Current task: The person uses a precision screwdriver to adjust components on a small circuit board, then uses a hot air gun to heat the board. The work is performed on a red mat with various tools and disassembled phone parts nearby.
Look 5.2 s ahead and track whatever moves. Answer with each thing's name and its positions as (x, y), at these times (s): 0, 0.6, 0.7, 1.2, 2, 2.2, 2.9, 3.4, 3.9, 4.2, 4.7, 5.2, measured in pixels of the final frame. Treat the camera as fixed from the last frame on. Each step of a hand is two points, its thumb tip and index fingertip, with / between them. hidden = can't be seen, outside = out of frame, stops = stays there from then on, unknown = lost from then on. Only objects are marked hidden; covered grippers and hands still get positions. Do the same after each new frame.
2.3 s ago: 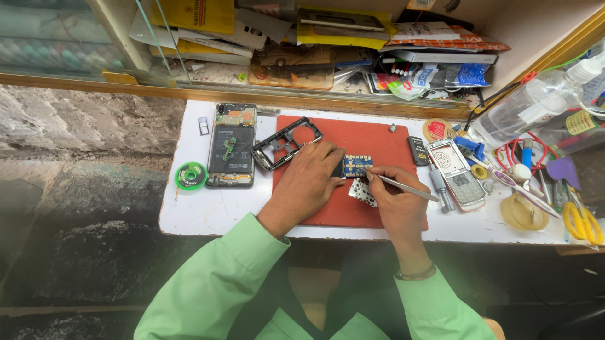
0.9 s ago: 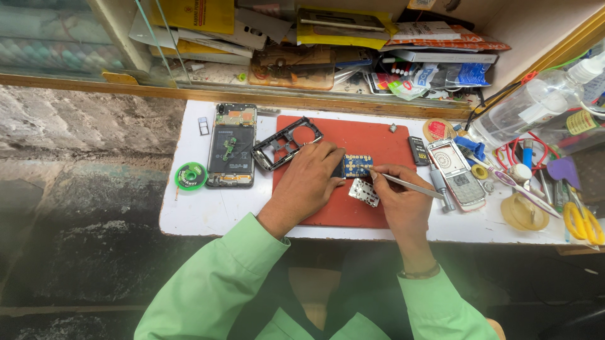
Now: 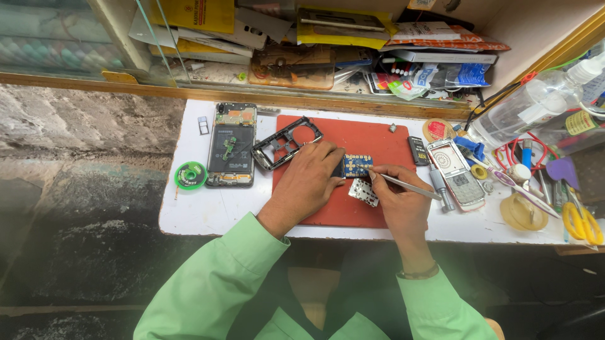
right hand: (374, 174)/(376, 167) (377, 175)/(377, 168) (377, 174)/(378, 168) (380, 174)/(380, 167) (379, 174)/(380, 167) (379, 174)/(380, 167) (379, 175)/(379, 169) (380, 174)/(382, 168) stops

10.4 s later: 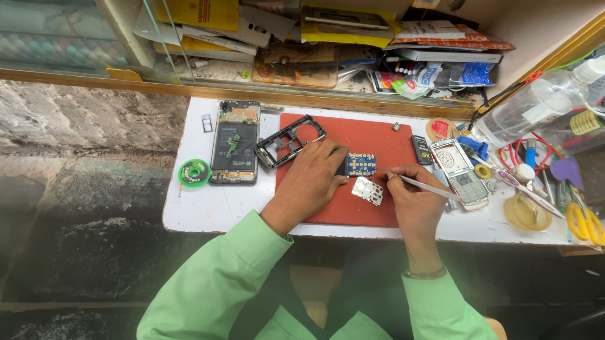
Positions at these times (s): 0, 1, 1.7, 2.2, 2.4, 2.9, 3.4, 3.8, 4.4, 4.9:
slim silver precision tool: (420, 184) (396, 193) stops
right hand: (392, 172)/(393, 168) (371, 185)/(369, 175) stops

